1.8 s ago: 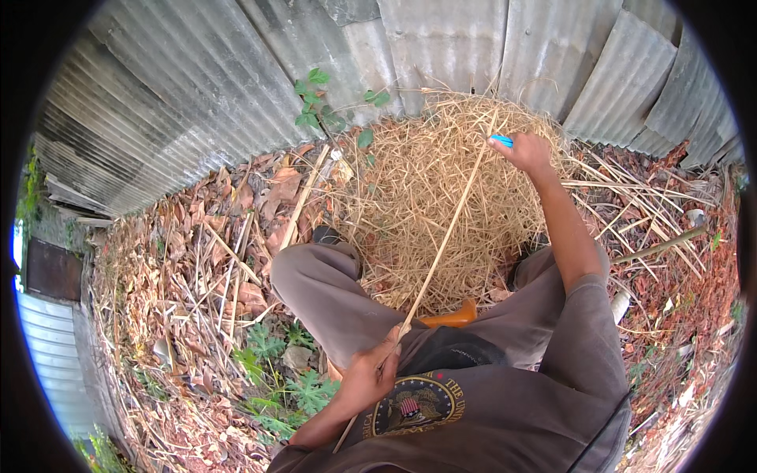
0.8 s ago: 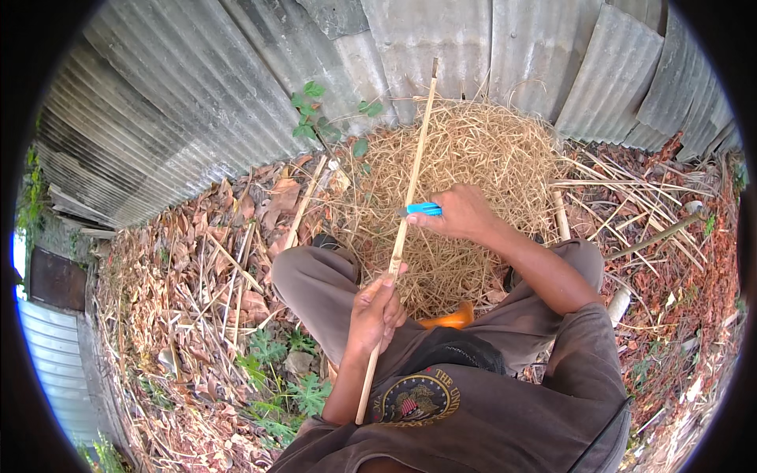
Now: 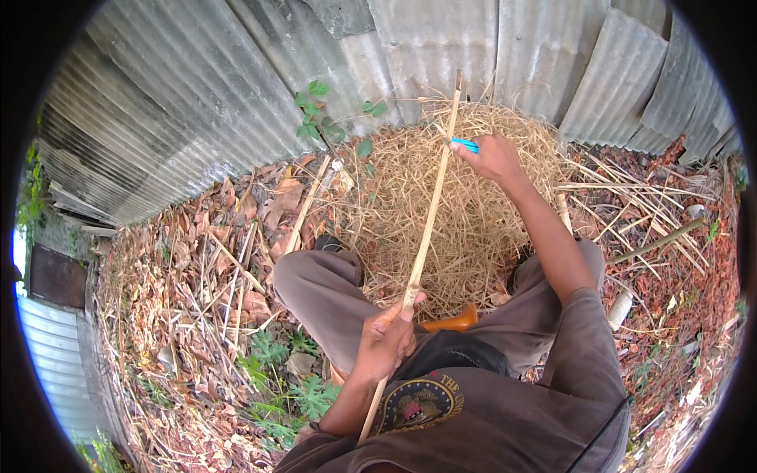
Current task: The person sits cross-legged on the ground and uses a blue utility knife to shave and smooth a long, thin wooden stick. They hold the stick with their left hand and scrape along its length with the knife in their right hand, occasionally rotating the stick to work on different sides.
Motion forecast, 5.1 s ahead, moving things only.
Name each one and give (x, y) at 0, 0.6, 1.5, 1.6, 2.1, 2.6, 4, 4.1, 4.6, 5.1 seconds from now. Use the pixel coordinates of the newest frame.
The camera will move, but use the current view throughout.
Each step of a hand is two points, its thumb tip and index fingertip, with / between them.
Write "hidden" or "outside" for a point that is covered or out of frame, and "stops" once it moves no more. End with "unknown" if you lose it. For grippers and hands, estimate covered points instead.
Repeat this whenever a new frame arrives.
blue utility knife: (466, 145) (424, 240) (426, 215) (429, 215) (456, 170) (552, 132) (479, 145) (509, 133) (422, 242) (448, 186)
long pale bamboo stick with a knot: (421, 258) (404, 228) (400, 244) (402, 243) (413, 248) (435, 299) (425, 260) (438, 275) (400, 243) (417, 249)
left hand: (409, 315)/(423, 298) (386, 271)/(402, 288) (387, 271)/(387, 289) (387, 269)/(388, 288) (392, 286)/(392, 307) (371, 366)/(368, 390) (412, 312)/(409, 339) (414, 331)/(409, 356) (397, 288)/(399, 313) (407, 308)/(406, 332)
right hand: (454, 143)/(484, 158) (409, 259)/(449, 243) (412, 236)/(447, 231) (413, 232)/(447, 228) (446, 177)/(476, 185) (532, 124)/(550, 144) (464, 143)/(487, 163) (484, 127)/(506, 153) (408, 252)/(444, 240) (430, 199)/(457, 198)

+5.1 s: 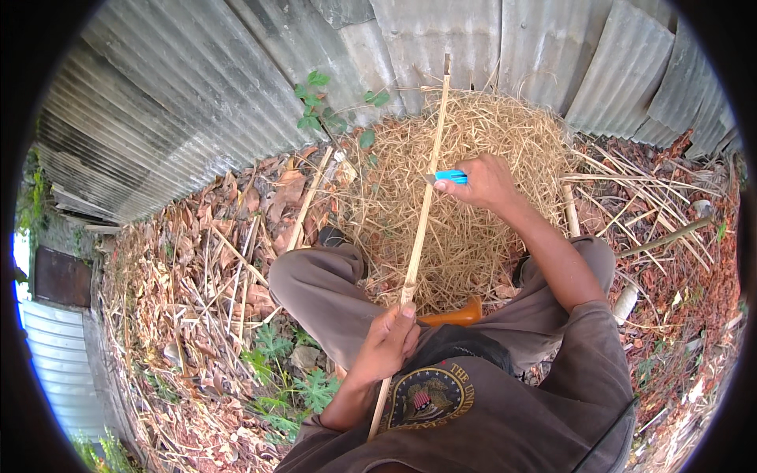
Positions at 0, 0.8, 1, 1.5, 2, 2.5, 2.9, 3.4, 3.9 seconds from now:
blue utility knife: (451, 177) (481, 117) (514, 106) (566, 116) (441, 198) (418, 209) (422, 196) (481, 120) (523, 117)
long pale bamboo stick with a knot: (419, 242) (435, 248) (444, 260) (403, 272) (386, 230) (392, 226) (393, 233) (428, 241) (430, 266)
left hand: (409, 304)/(407, 328) (422, 321)/(420, 340) (421, 327)/(419, 347) (365, 346)/(363, 367) (373, 286)/(377, 311) (384, 262)/(388, 283) (384, 280)/(389, 302) (401, 313)/(403, 339) (385, 335)/(382, 361)
right hand: (432, 191)/(461, 190) (466, 119)/(490, 122) (504, 107)/(525, 111) (554, 105)/(566, 128) (427, 214)/(459, 206) (407, 217)/(441, 211) (411, 199)/(445, 200) (471, 116)/(496, 129) (509, 121)/(530, 119)

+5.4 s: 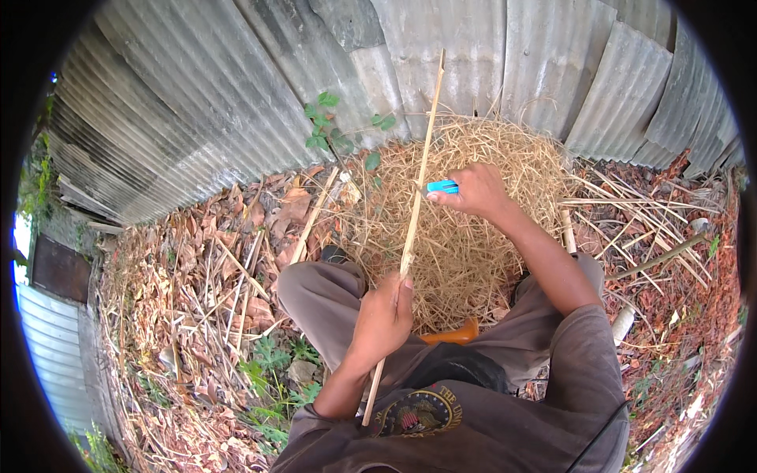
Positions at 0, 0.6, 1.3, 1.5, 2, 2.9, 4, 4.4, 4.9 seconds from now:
blue utility knife: (442, 187) (459, 171) (589, 146) (520, 133) (432, 211) (503, 125) (537, 200) (520, 260) (472, 302)
long pale bamboo stick with a knot: (410, 236) (421, 246) (393, 301) (395, 257) (405, 229) (441, 275) (424, 254) (494, 190) (510, 241)
left hand: (409, 284)/(404, 294) (409, 315)/(401, 325) (361, 389)/(362, 394) (379, 329)/(387, 342) (400, 291)/(405, 313) (413, 354)/(407, 367) (387, 329)/(387, 348) (444, 273)/(441, 291) (439, 314)/(433, 321)
right hand: (428, 196)/(461, 192) (445, 171)/(476, 176) (568, 115)/(579, 142) (504, 126)/(528, 154) (418, 233)/(450, 210) (484, 127)/(508, 141) (527, 201)/(543, 215) (503, 259)/(505, 269) (457, 294)/(452, 302)

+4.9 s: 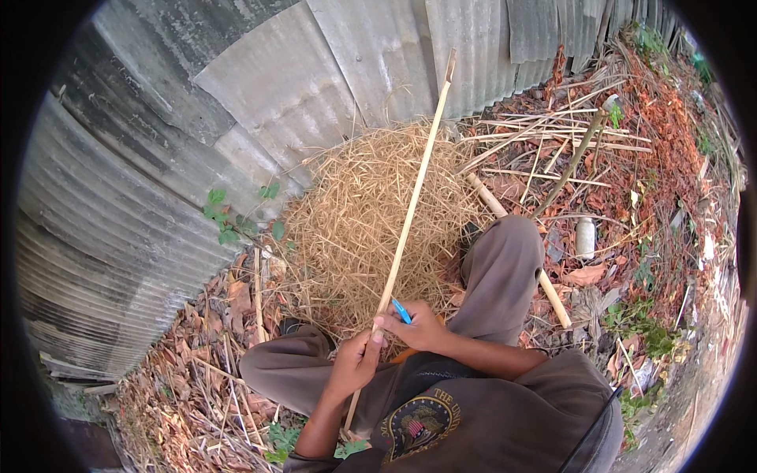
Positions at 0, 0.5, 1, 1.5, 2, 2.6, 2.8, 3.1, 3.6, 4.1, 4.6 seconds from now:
blue utility knife: (402, 312) (539, 123) (478, 155) (471, 161) (479, 159) (494, 151) (483, 150) (504, 161) (484, 163) (471, 169) (505, 169)
long pale bamboo stick with a knot: (402, 242) (227, 372) (219, 403) (251, 369) (286, 379) (288, 373) (288, 373) (288, 373) (288, 373) (288, 373) hidden
flat tan bamboo stick with a tapered tip: (258, 296) (258, 296) (258, 296) (258, 296) (258, 296) (258, 296) (258, 296) (258, 296) (262, 303) (268, 320) (246, 377)
left hand: (376, 337)/(378, 345) (240, 338)/(257, 336) (227, 392)/(240, 383) (262, 364)/(262, 370) (278, 367)/(274, 376) (283, 369)/(286, 375) (274, 374)/(279, 382) (262, 381)/(261, 392) (280, 362)/(271, 363) (308, 360)/(304, 365) (227, 369)/(236, 370)
right hand: (382, 312)/(385, 321) (523, 120)/(519, 137) (475, 168)/(481, 176) (464, 172)/(476, 180) (472, 169)/(489, 177) (483, 161)/(499, 168) (482, 164)/(497, 171) (496, 171)/(512, 180) (471, 170)/(490, 178) (473, 179)/(491, 181) (492, 174)/(505, 180)

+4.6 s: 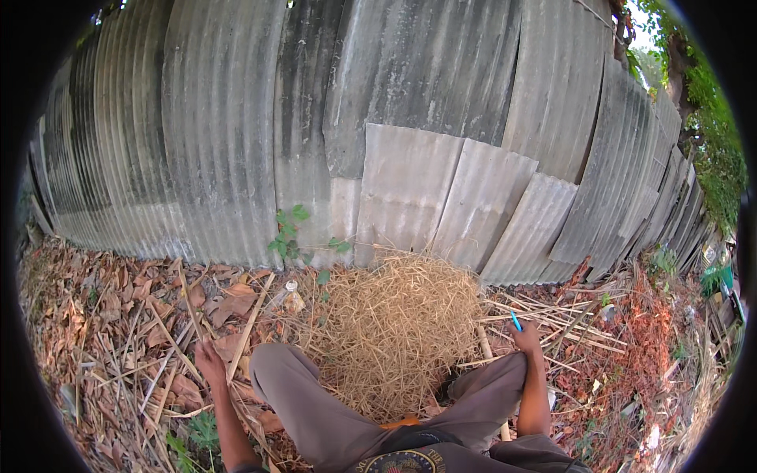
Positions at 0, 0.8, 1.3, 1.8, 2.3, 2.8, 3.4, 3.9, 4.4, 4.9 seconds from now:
blue utility knife: (517, 323) (495, 222) (496, 234) (417, 303) (418, 299) (439, 273) (473, 275) (489, 279) (397, 314) (405, 310)
flat tan bamboo stick with a tapered tip: (213, 361) (384, 285) (407, 279) (401, 284) (403, 289) (415, 288) (419, 343) (388, 319) (377, 285) (393, 290)
left hand: (204, 341)/(209, 348) (431, 274)/(424, 296) (374, 311)/(378, 324) (390, 309)/(392, 304) (396, 310)/(397, 302) (411, 321)/(408, 304) (401, 376)/(403, 356) (336, 403)/(337, 391) (375, 317)/(376, 309) (389, 330)/(389, 317)
right hand: (508, 322)/(513, 330) (478, 212)/(475, 225) (488, 225)/(476, 231) (407, 308)/(427, 310) (405, 303)/(425, 307) (433, 270)/(450, 279) (456, 272)/(469, 288) (478, 269)/(491, 292) (391, 319)/(413, 324) (394, 318)/(415, 314)

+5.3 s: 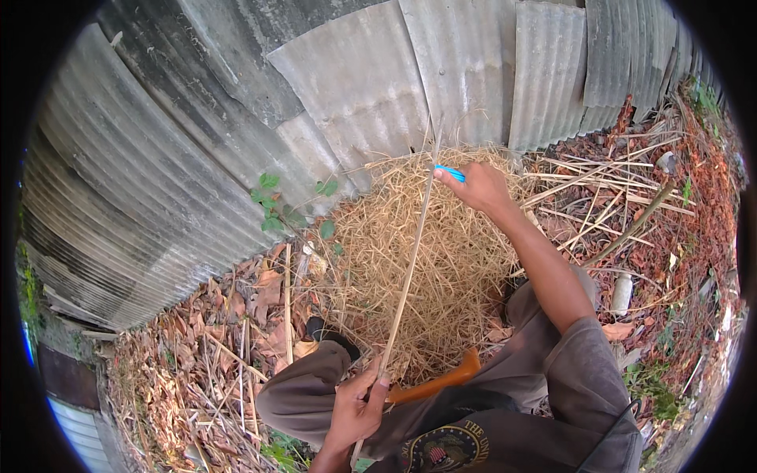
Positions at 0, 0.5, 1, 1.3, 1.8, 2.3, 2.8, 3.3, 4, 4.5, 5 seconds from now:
blue utility knife: (451, 174) (490, 175) (409, 273) (415, 247) (418, 244) (416, 301) (414, 268) (466, 160) (406, 278) (421, 217) (406, 259)
flat tan bamboo stick with a tapered tip: (405, 290) (367, 256) (388, 243) (391, 266) (391, 285) (394, 263) (392, 261) (423, 287) (372, 271) (394, 263) (383, 268)
left hand: (386, 383)/(384, 362) (366, 328)/(377, 317) (393, 302)/(392, 287) (390, 333)/(385, 309) (396, 349)/(394, 327) (403, 325)/(401, 302) (398, 329)/(392, 307) (405, 394)/(401, 370) (379, 313)/(379, 295) (397, 331)/(390, 311) (394, 337)/(385, 315)
right hand: (440, 167)/(472, 187) (462, 178)/(502, 200) (401, 284)/(442, 267) (401, 266)/(444, 258) (403, 255)/(445, 256) (405, 320)/(444, 299) (405, 292)/(442, 266) (457, 157)/(491, 173) (398, 293)/(440, 276) (401, 243)/(446, 241) (398, 276)/(434, 255)

